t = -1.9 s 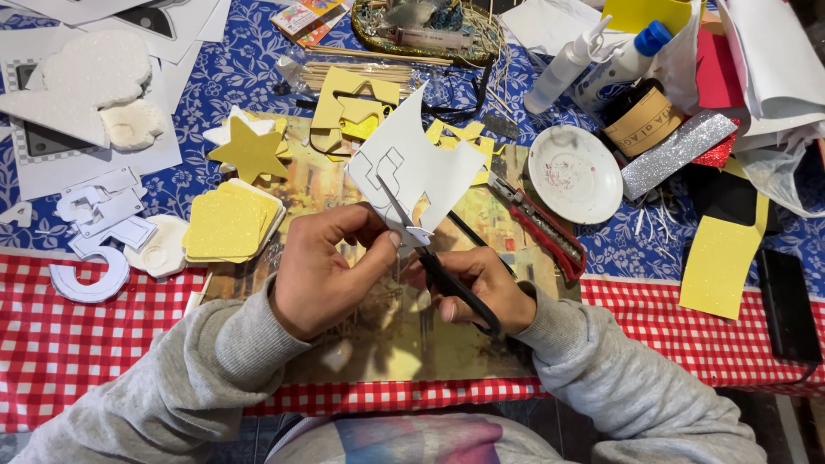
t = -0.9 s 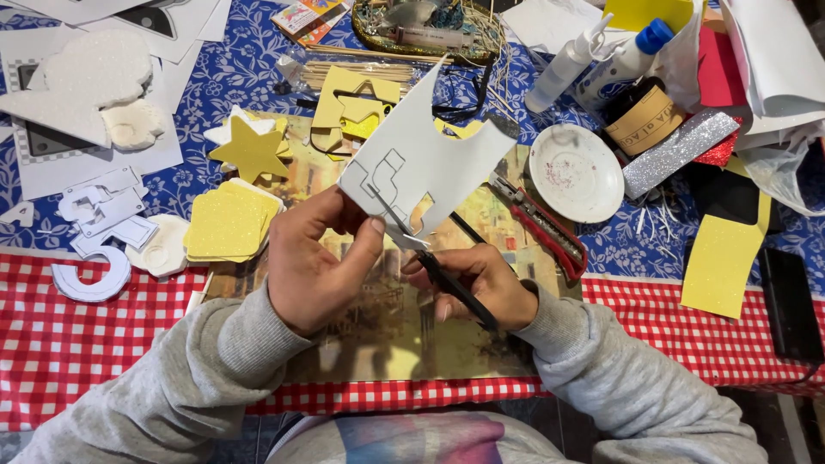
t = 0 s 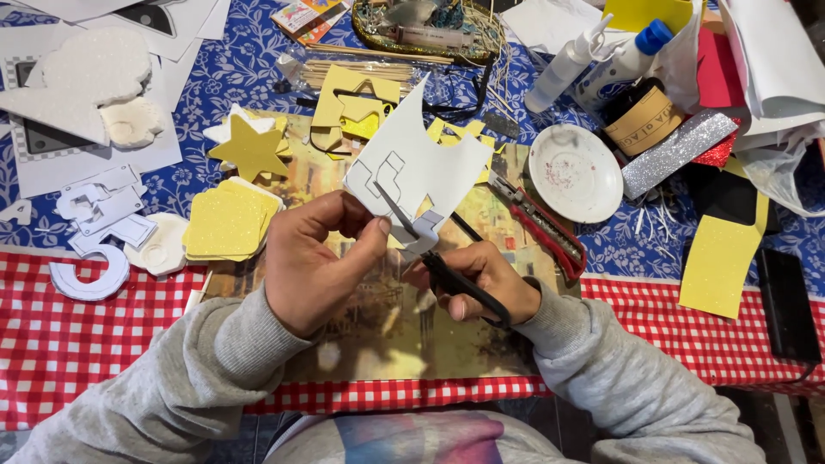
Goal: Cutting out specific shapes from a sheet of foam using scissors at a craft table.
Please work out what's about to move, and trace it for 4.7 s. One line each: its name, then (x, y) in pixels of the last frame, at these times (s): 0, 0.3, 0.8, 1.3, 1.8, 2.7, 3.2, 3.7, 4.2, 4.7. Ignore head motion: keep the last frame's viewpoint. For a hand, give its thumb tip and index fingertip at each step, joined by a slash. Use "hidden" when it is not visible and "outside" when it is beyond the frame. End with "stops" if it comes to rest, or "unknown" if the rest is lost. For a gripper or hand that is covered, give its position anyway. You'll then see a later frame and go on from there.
white foam sheet with traced shapes: (412, 165) (411, 167) (406, 159) (394, 159) (387, 176) (389, 175) (392, 182) (392, 180) (391, 176) (409, 145)
left hand: (381, 225)/(384, 223) (382, 225)/(382, 227) (382, 226)/(384, 225) (388, 235)/(393, 226) (396, 251)/(404, 233) (404, 253)/(417, 241) (408, 256)/(420, 242) (412, 258)/(424, 243) (406, 255)/(419, 246) (374, 230)/(381, 210)
right hand: (459, 313)/(416, 280) (454, 313)/(414, 277) (449, 314)/(416, 281) (457, 309)/(414, 282) (428, 312)/(427, 238) (436, 324)/(415, 258) (435, 325)/(415, 257) (430, 322)/(418, 256) (430, 318)/(419, 258) (435, 333)/(409, 271)

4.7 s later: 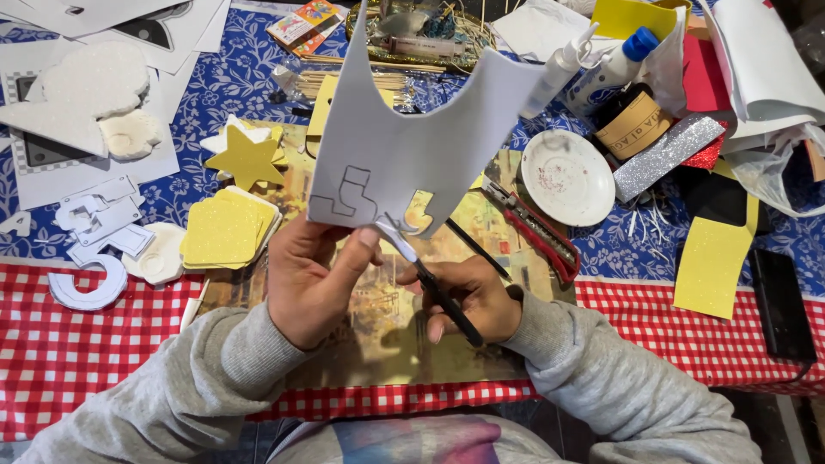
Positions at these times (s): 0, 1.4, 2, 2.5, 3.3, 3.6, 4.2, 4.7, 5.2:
black-handled scissors: (420, 268) (430, 264) (430, 264) (429, 262) (427, 261) (423, 262) (447, 265) (467, 260) (459, 257)
white foam sheet with traced shapes: (402, 152) (444, 186) (443, 184) (442, 184) (438, 178) (432, 179) (405, 151) (438, 210) (432, 219)
left hand: (370, 236)/(376, 216) (394, 247)/(389, 239) (394, 246)/(391, 240) (394, 246)/(397, 236) (391, 243)/(393, 229) (399, 249)/(400, 229) (355, 202)/(349, 183) (364, 210)/(363, 201) (373, 220)/(339, 186)
right hand: (432, 337)/(406, 276) (448, 326)/(411, 284) (443, 328)/(411, 283) (434, 326)/(411, 276) (430, 323)/(414, 275) (429, 323)/(411, 279) (476, 320)/(434, 288) (507, 307)/(461, 290) (490, 310)/(447, 283)

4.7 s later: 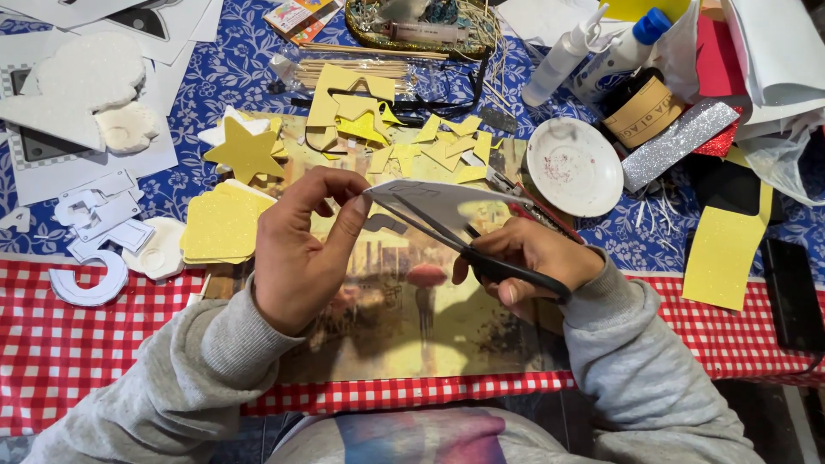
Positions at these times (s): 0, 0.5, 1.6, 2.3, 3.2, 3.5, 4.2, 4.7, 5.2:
black-handled scissors: (467, 253) (459, 250) (426, 252) stops
white foam sheet with traced shapes: (436, 202) (430, 212) (433, 200) (452, 192) (452, 194) (452, 209) (427, 216) (437, 220) (438, 220)
left hand: (361, 203)/(360, 194) (371, 214)/(335, 179) (385, 230)/(351, 207) (403, 244)/(399, 229) (402, 243)/(398, 228) (389, 232)/(388, 218) (364, 211)/(333, 194) (376, 225)/(344, 202) (378, 230)/(346, 203)
right hand: (507, 301)/(461, 283) (490, 303)/(447, 277) (458, 303)/(409, 283) (443, 304)/(405, 274) (435, 302)/(407, 275) (444, 304)/(406, 276) (457, 316)/(424, 285) (453, 303)/(414, 262) (455, 306)/(415, 275)

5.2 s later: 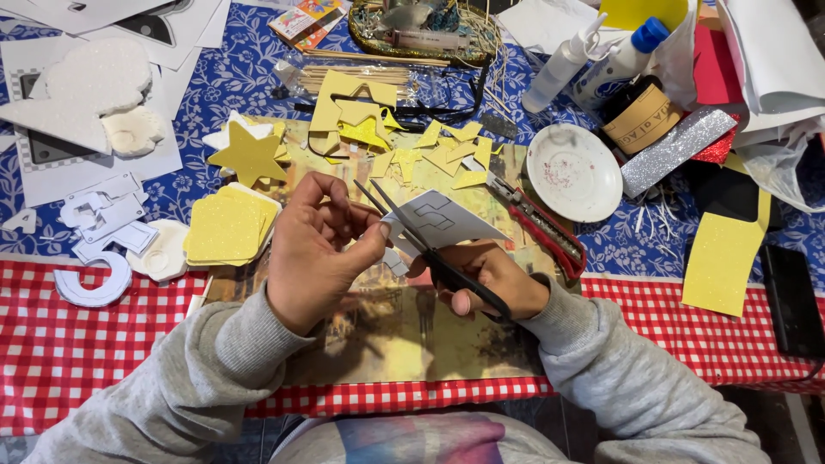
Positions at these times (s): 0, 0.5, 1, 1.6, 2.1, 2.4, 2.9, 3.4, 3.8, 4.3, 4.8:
white foam sheet with traced shapes: (441, 222) (442, 219) (440, 223) (435, 219) (419, 216) (430, 233) stops
left hand: (382, 231)/(350, 204) (382, 230)/(348, 204) (379, 229)/(346, 203) (384, 223)/(388, 221) (378, 222)/(379, 215) (394, 241)/(397, 238) stops
right hand: (458, 307)/(417, 277) (456, 303)/(416, 274) (453, 302)/(415, 250) (443, 308)/(420, 273) (448, 319)/(423, 276) (440, 316)/(428, 284) (440, 291)/(420, 280) (440, 293)/(421, 275) (439, 296)/(416, 272) (440, 291)/(417, 262) (442, 289)/(416, 259)

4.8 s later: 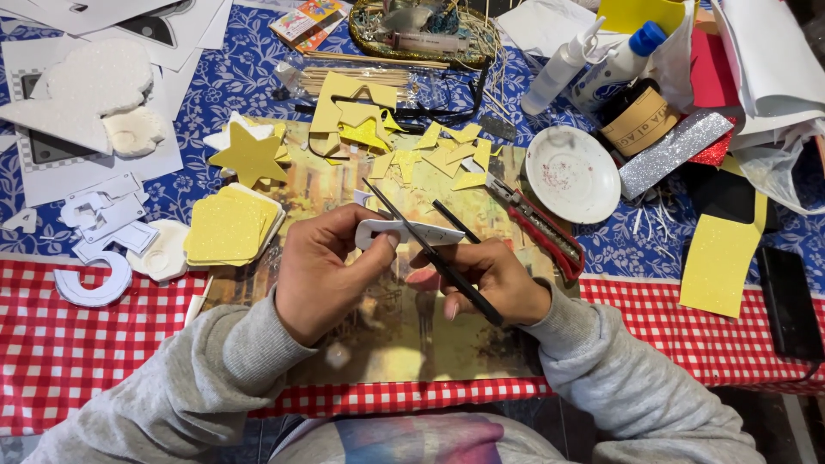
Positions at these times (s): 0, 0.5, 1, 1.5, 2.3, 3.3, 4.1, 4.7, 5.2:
black-handled scissors: (432, 255) (433, 255) (433, 254) (458, 228) (422, 260) (417, 257) stops
white foam sheet with traced shapes: (428, 233) (428, 233) (426, 229) (407, 197) stops
white foam question mark cutout: hidden hidden hidden (358, 200) (373, 210) (378, 228) stops
left hand: (389, 240)/(395, 237) (386, 235)/(389, 236) (386, 235)/(388, 234) (355, 205)/(370, 205) (380, 226)/(373, 200) (385, 230)/(392, 222) (383, 229)/(389, 223) (383, 229)/(387, 221) (383, 227)/(383, 225)
right hand: (441, 289)/(415, 259) (440, 312)/(420, 263) (442, 314)/(421, 264) (457, 286)/(437, 243) (423, 327)/(409, 274) (423, 320)/(401, 278) (420, 313)/(401, 279) (413, 308)/(401, 278) (414, 307)/(404, 280)

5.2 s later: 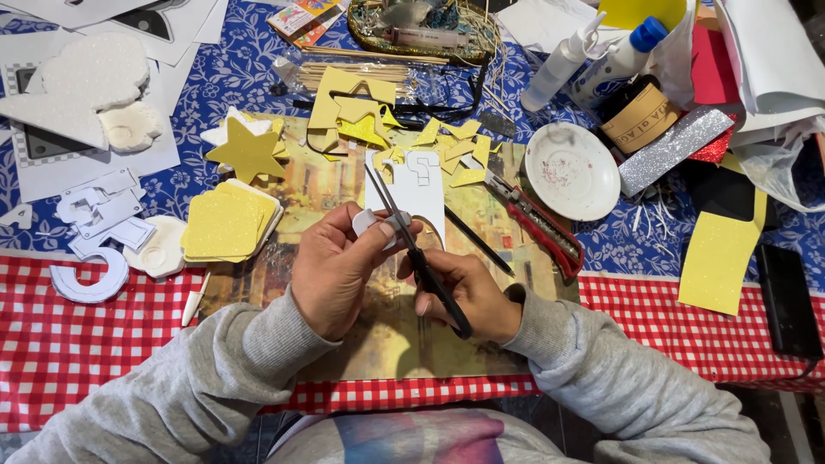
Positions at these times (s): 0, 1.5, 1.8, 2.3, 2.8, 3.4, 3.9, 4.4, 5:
black-handled scissors: (415, 254) (433, 251) (436, 244) (431, 247) (436, 242) stops
white foam question mark cutout: (375, 223) hidden (187, 241) (247, 233) (246, 247) (256, 239) (253, 224) (238, 213) (241, 217)
left hand: (383, 224)/(383, 222) (220, 230)/(221, 237) (208, 230)/(199, 220) (227, 245)/(234, 221) (207, 265)/(197, 239) (235, 260)/(263, 229) (247, 220)/(248, 210) (209, 210)/(212, 210) (213, 218)/(210, 220)
right hand: (414, 304)/(404, 277) (456, 295)/(424, 282) (451, 286)/(427, 276) (450, 286)/(424, 275) (451, 282)/(427, 270) (450, 274)/(427, 263) stops

